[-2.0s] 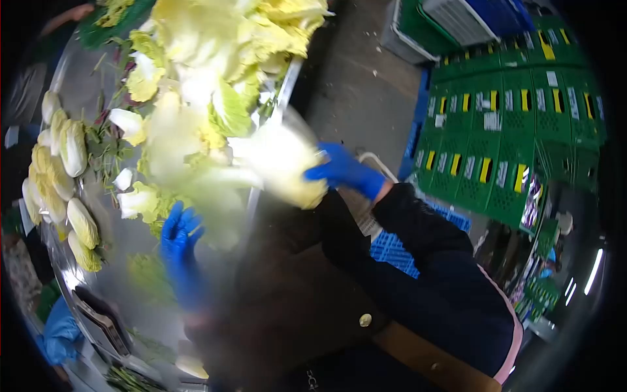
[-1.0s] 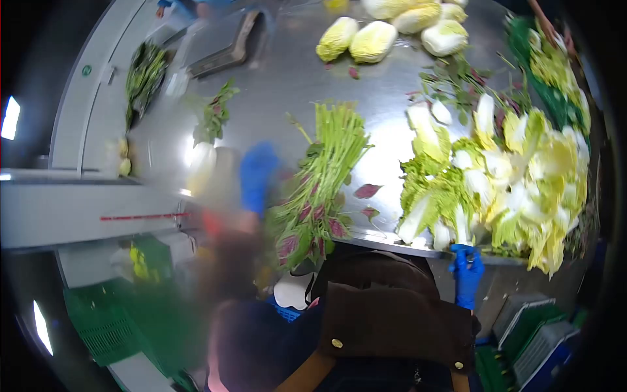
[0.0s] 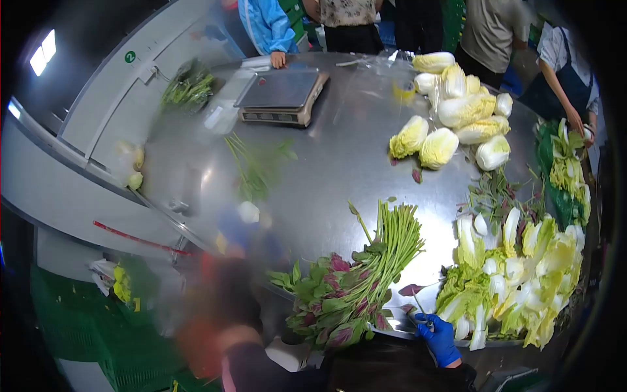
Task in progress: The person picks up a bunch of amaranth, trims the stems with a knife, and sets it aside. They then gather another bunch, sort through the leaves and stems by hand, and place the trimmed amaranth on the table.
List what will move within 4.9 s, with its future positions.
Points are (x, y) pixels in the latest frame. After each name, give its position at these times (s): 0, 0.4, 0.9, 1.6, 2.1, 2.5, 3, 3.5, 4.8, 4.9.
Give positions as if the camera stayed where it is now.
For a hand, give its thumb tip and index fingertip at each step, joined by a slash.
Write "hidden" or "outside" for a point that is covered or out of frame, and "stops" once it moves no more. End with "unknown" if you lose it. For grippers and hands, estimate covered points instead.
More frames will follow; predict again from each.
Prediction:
curved knife with wooden handle: (423, 314) (415, 308) (412, 313) (409, 309) (407, 308) (404, 308) (407, 306) (413, 306) (417, 311) (421, 307)
left hand: (258, 225)/(230, 200) (245, 227)/(215, 210) (247, 238)/(215, 223) (260, 258)/(237, 242) (276, 268)/(269, 258) (278, 266)/(274, 260) (277, 266)/(274, 260) (280, 265)/(275, 260) (222, 196)/(210, 191) (196, 168)/(204, 151)
right hand: (421, 327)/(421, 319) (415, 327)/(418, 313) (408, 329)/(411, 315) (403, 319)/(400, 313) (398, 316)/(397, 309) (396, 317)/(394, 311) (401, 316)/(398, 310) (407, 317)/(405, 311) (409, 322)/(408, 313) (410, 320)/(411, 310)

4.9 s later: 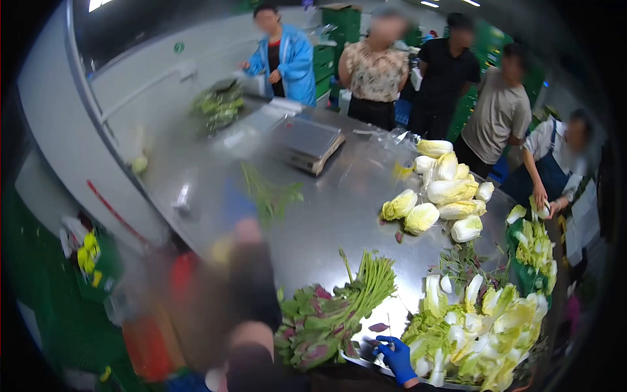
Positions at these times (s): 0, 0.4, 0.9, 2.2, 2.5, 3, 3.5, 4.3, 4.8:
large bunch of amaranth: (331, 314) (331, 314) (331, 314) (331, 314) (331, 314) (331, 314) (331, 314) (331, 314) (345, 307)
curved knife with wooden handle: (390, 337) (394, 330) (397, 334) (408, 341) (406, 334) (429, 350) (448, 362) (443, 351) (441, 350)
pile of loose cabbage leaves: (477, 333) (477, 333) (477, 333) (477, 333) (477, 333) (506, 333) (500, 334) stops
left hand: (229, 175)/(239, 164) (380, 180)/(397, 195) (297, 269)/(300, 270) (338, 295)/(337, 278) (364, 309)/(366, 296) (410, 349)/(409, 337) (394, 338)/(395, 322) (361, 296)/(348, 265) (390, 312)/(370, 281)
right hand: (379, 347)/(380, 340) (382, 343)/(382, 337) (387, 347)/(386, 341) (400, 347)/(399, 343) (399, 341)/(397, 338) (472, 341)/(468, 341) (454, 354)/(449, 353) (436, 355)/(431, 352) (432, 356)/(430, 352)

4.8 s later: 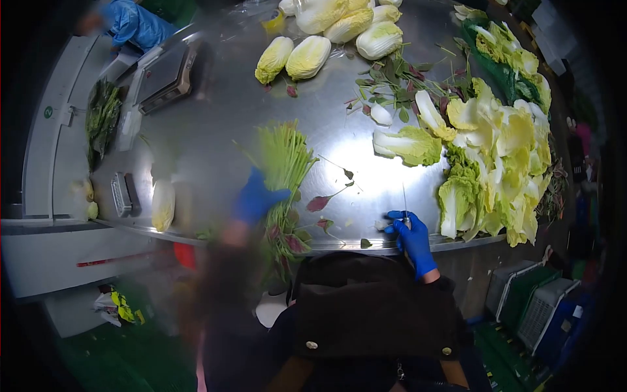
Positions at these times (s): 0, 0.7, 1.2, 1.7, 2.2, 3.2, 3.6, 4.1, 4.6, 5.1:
large bunch of amaranth: (282, 196) (285, 197) (276, 196) (302, 194) (314, 190) (310, 189) (303, 196) (306, 202) (290, 216) (316, 217)
curved knife with wooden handle: (406, 211) (324, 176) (331, 168) (348, 184) (399, 204) (354, 174) (405, 218) (406, 198) stops
left hand: (292, 191)/(259, 165) (297, 170)/(277, 153) (289, 176)/(266, 152) (324, 183)/(317, 158) (351, 199)/(331, 155) (346, 186)/(333, 161) (346, 186)/(330, 159) (297, 164)/(298, 162) (281, 210)/(286, 205) (288, 202)/(291, 201)
right hand: (395, 223)/(391, 217) (315, 175)/(310, 176) (321, 169)/(319, 171) (345, 182)/(335, 180) (394, 206)/(390, 204) (358, 184)/(361, 182) (401, 221)/(405, 221) (355, 223)/(351, 215) (292, 204)/(294, 199) (341, 203)/(330, 206)

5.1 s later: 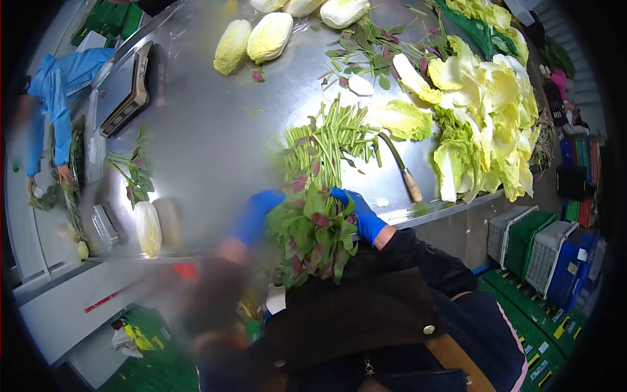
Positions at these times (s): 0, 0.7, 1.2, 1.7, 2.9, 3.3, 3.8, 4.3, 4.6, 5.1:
large bunch of amaranth: (312, 208) (298, 197) (312, 211) (320, 203) (280, 170) (311, 245) (306, 244) (317, 247) (313, 247) (320, 251)
left hand: (278, 198)/(281, 196) (277, 203)/(279, 197) (285, 202)/(304, 205) (318, 216)/(322, 205) (256, 207)/(259, 183) (300, 282)/(301, 251) (310, 292)/(302, 253) (321, 294)/(311, 254) (329, 293)/(316, 254) (334, 294)/(311, 248)
right hand: (336, 188)/(325, 193) (308, 200)/(308, 187) (318, 205)/(315, 198) (329, 202)/(331, 187) (286, 210)/(294, 168) (377, 258)/(382, 253) (343, 254)/(339, 213) (378, 180)/(393, 133) (339, 226)/(341, 158) (332, 189)/(323, 186)

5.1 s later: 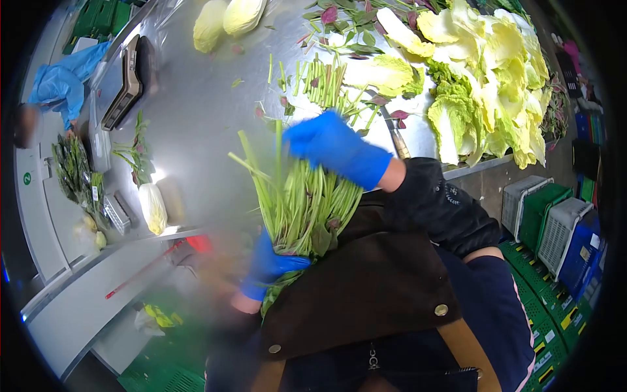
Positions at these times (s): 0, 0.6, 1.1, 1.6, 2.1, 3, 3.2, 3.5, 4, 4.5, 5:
large bunch of amaranth: (297, 218) (293, 219) (287, 215) (289, 215) (292, 218) (295, 220) (294, 219) (295, 221) (304, 223) stops
left hand: (310, 262)/(288, 214) (304, 264)/(287, 220) (293, 262)/(280, 224) (287, 264)/(274, 229) (285, 267)/(274, 229) (282, 270)/(273, 223) (281, 271)/(271, 224) (279, 259)/(281, 225) (302, 264)/(294, 213) (302, 271)/(299, 215) (302, 274)/(299, 215)
right hand: (296, 152)/(288, 149) (319, 205)/(337, 190) (326, 231)/(322, 196) (316, 207)/(320, 195) (316, 214)/(324, 208) (359, 114)/(344, 126) (361, 107)/(357, 81) (350, 145)/(340, 121) (331, 174)/(312, 168) (319, 194)/(309, 193) (326, 160)/(317, 125)

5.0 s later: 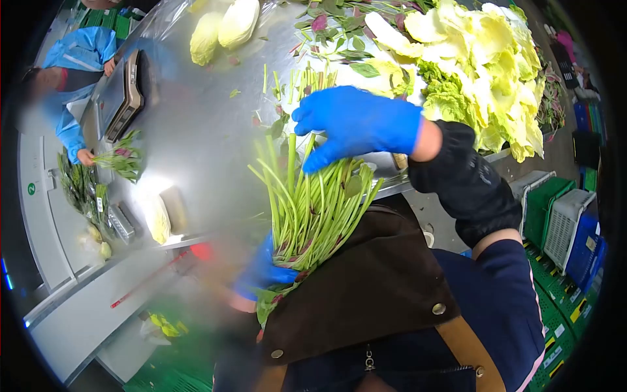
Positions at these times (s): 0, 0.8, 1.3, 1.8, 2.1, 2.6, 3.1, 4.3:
large bunch of amaranth: (304, 223) (297, 226) (295, 229) (308, 250) (297, 246) (308, 131) (288, 141) (293, 144)
left hand: (298, 275)/(295, 218) (292, 271)/(284, 225) (280, 265)/(281, 238) (298, 278)/(305, 225) (291, 259)/(306, 212) (243, 230)/(253, 215) (295, 185)/(305, 178) (311, 203)/(312, 185)
right hand: (314, 162)/(306, 129) (322, 145)/(315, 172) (333, 149)/(333, 168) (318, 239)/(297, 210) (364, 239)/(331, 218) (352, 205)/(338, 175) (320, 185)/(319, 183) (319, 202)/(313, 188)

